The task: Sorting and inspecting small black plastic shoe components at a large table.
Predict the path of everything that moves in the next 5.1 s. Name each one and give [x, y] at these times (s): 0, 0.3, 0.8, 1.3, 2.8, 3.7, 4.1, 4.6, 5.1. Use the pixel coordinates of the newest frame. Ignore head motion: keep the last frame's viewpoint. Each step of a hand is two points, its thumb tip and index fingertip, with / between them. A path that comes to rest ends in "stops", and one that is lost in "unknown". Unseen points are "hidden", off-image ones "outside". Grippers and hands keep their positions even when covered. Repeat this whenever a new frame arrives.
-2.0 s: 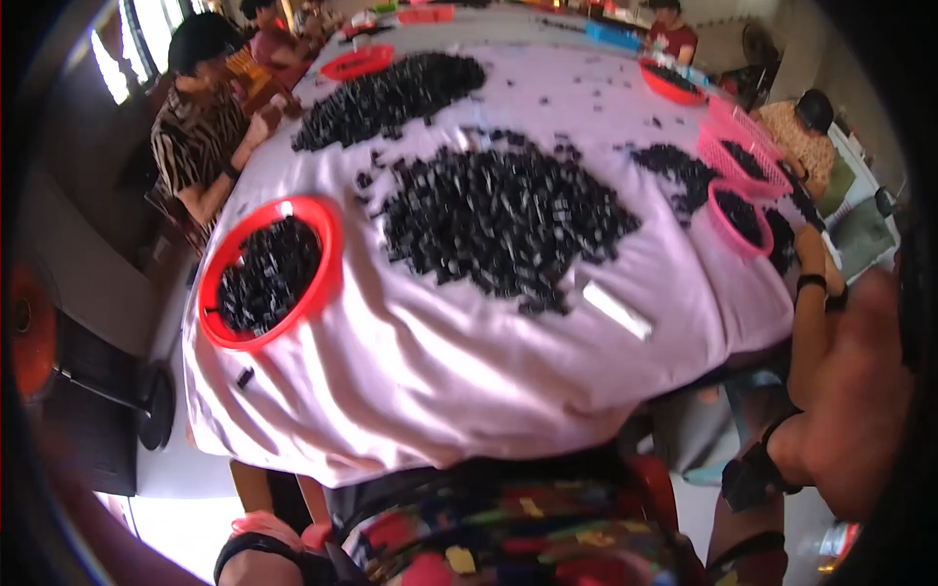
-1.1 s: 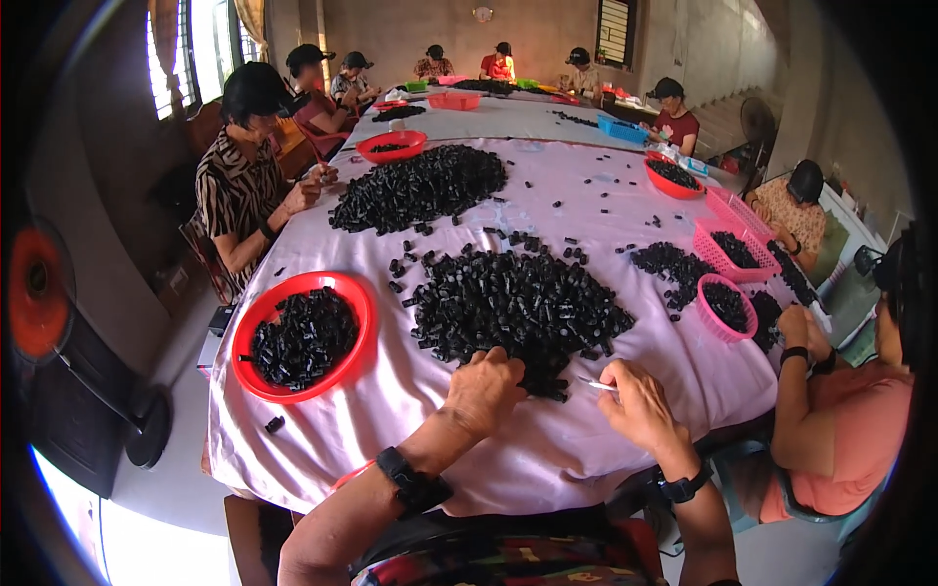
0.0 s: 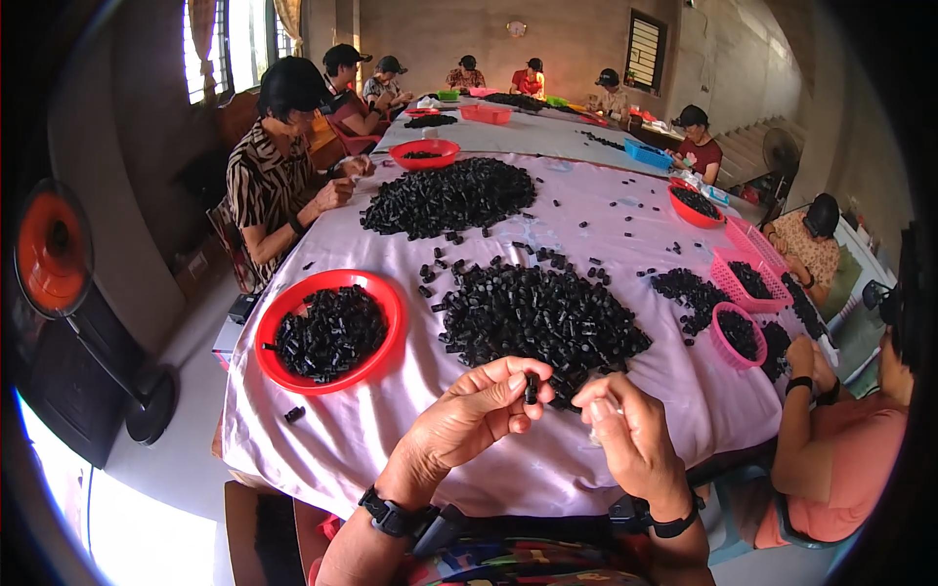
small white-handled knife: [604, 420] [618, 407] [610, 404] [600, 420] [600, 423] [597, 426] [597, 429] [619, 431] [630, 419]
small black plastic piece: [532, 387] [542, 396] [554, 404] [567, 410] [572, 421] [572, 422] [572, 423] [572, 412] [579, 415]
left hand: [517, 376]/[545, 370] [527, 390]/[553, 375] [540, 406]/[561, 380] [552, 410]/[577, 389] [560, 422]/[583, 401] [561, 422]/[582, 405] [560, 422]/[582, 405] [555, 414]/[576, 394] [555, 410]/[578, 399]
right hand: [592, 403]/[583, 401] [599, 410]/[597, 399] [600, 410]/[595, 400] [576, 429]/[589, 419] [549, 450]/[607, 434] [551, 448]/[607, 435] [550, 448]/[605, 437] [573, 440]/[588, 412] [593, 428]/[596, 394]

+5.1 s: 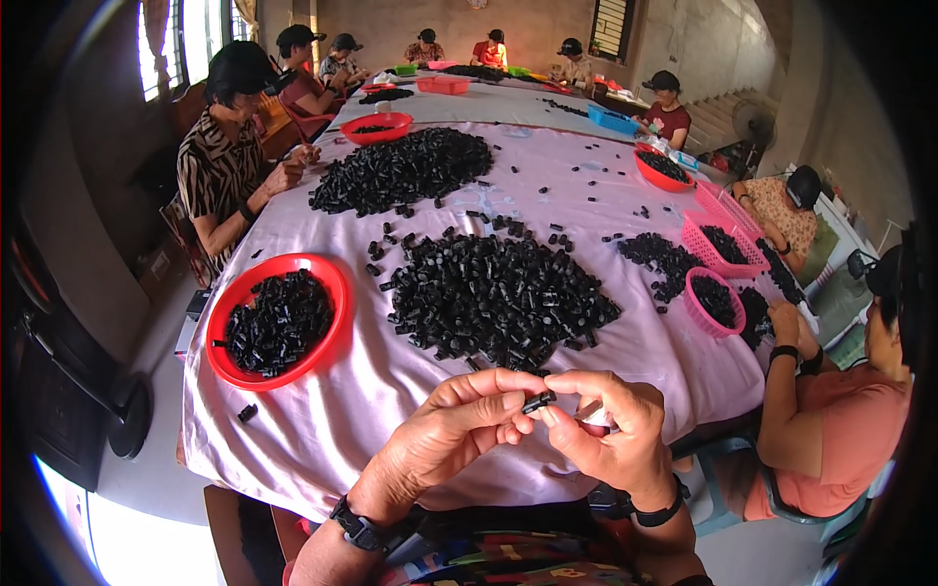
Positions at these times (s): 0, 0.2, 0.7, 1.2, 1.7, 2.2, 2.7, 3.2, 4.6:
small white-handled knife: [592, 413] [596, 411] [599, 413] [569, 416] [563, 419] [588, 423] [601, 420] [605, 417] [605, 408]
left hand: [510, 397]/[537, 382] [515, 404]/[542, 383] [516, 410]/[539, 386] [520, 412]/[540, 391] [523, 411]/[541, 392] [523, 412]/[546, 398] [532, 430]/[555, 403] [532, 436]/[547, 391] [525, 403]/[546, 399]
right hand: [555, 416]/[555, 378] [557, 419]/[554, 382] [559, 414]/[564, 390] [518, 439]/[562, 415] [516, 440]/[563, 416] [552, 422]/[543, 394] [561, 425]/[551, 394] [561, 424]/[553, 394] [561, 408]/[554, 386]

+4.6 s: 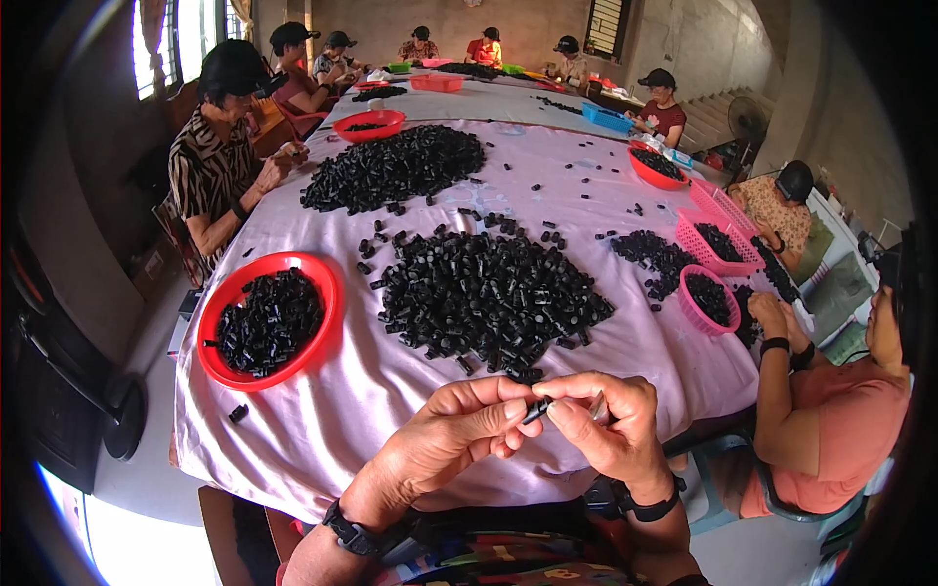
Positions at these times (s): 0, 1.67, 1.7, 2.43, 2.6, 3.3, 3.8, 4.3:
small white-handled knife: [598, 409] [554, 383] [552, 386] [562, 412] [562, 417] [555, 421] stops
small black plastic piece: hidden [516, 381] [514, 383] [517, 393] [516, 398] [520, 421] stops
left hand: [516, 403]/[538, 400] [474, 376]/[480, 371] [480, 380]/[486, 373] [499, 391]/[512, 377] [503, 397]/[516, 379] [511, 417]/[532, 402] [517, 421]/[536, 403] [517, 417]/[540, 402]
right hand: [553, 408]/[546, 386] [531, 390]/[542, 375] [525, 395]/[535, 379] [525, 417]/[535, 395] [522, 420]/[533, 400] [509, 448]/[551, 416] [507, 449]/[562, 425] [506, 451]/[564, 425]

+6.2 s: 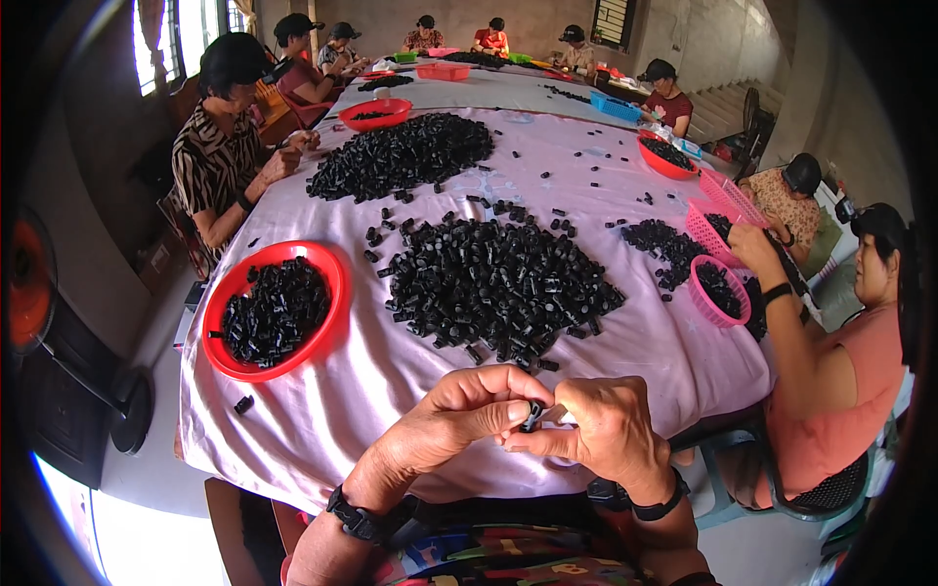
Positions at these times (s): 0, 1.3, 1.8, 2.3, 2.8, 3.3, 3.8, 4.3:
small white-handled knife: [560, 418] [579, 423] [595, 418] [606, 412] [595, 414] [572, 412] stops
small black plastic piece: [531, 415] [531, 407] [538, 396] [540, 406] stops
left hand: [531, 409]/[550, 397] [523, 396]/[544, 383] [515, 392]/[533, 383] [522, 398]/[542, 390] [519, 401]/[542, 386] stops
right hand: [514, 443]/[574, 419] [520, 437]/[562, 415] [551, 412]/[563, 391] [564, 406]/[559, 385] [540, 425]/[565, 397] [521, 434]/[565, 405] [517, 436]/[570, 409] [516, 437]/[579, 412]

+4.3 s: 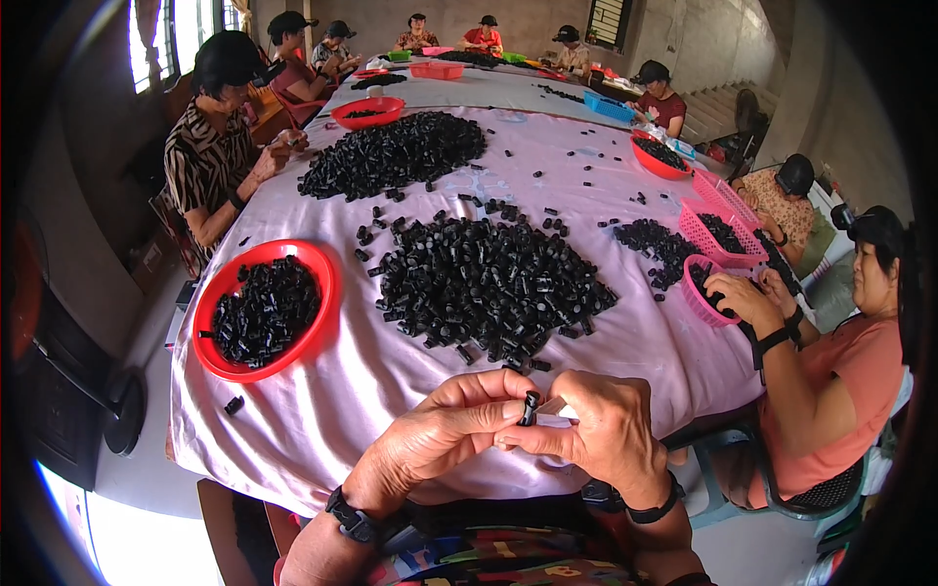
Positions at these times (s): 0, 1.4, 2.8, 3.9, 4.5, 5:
small white-handled knife: [557, 412] [589, 414] [592, 414] [588, 409] [594, 398] [595, 394]
small black plastic piece: [529, 409] [527, 415] [538, 413] [530, 410] [393, 301] hidden
left hand: [515, 408]/[535, 393] [515, 409]/[539, 399] [525, 424]/[551, 400] [513, 397]/[542, 406] [381, 301]/[402, 301] [242, 309]/[260, 296]
right hand: [507, 439]/[571, 413] [550, 411]/[547, 372] [549, 416]/[547, 393] [545, 412]/[540, 386] [549, 399]/[553, 377] [557, 394]/[559, 377]

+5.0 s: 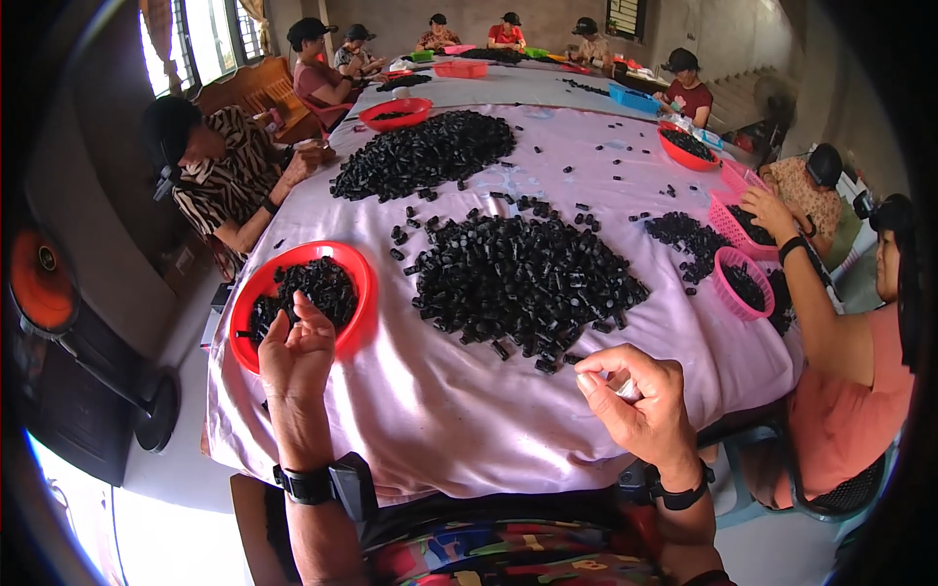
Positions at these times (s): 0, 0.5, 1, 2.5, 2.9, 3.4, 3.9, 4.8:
small white-handled knife: [624, 388] [573, 371] [561, 372] [603, 400] [594, 404] stops
small black plastic piece: [545, 366] [545, 366] [544, 363] [557, 385] [568, 397] [564, 404] [566, 404] [558, 403]
left hand: [277, 309]/[294, 296] [386, 305]/[415, 298] [461, 339]/[479, 343] [544, 381]/[566, 373] [555, 395]/[574, 388] stops
right hand: [587, 387]/[589, 371] [557, 378]/[561, 360] [550, 377]/[552, 358] [552, 413]/[583, 390] [541, 432]/[591, 404] [537, 435]/[599, 411] [538, 434]/[605, 412] [545, 431]/[598, 407]

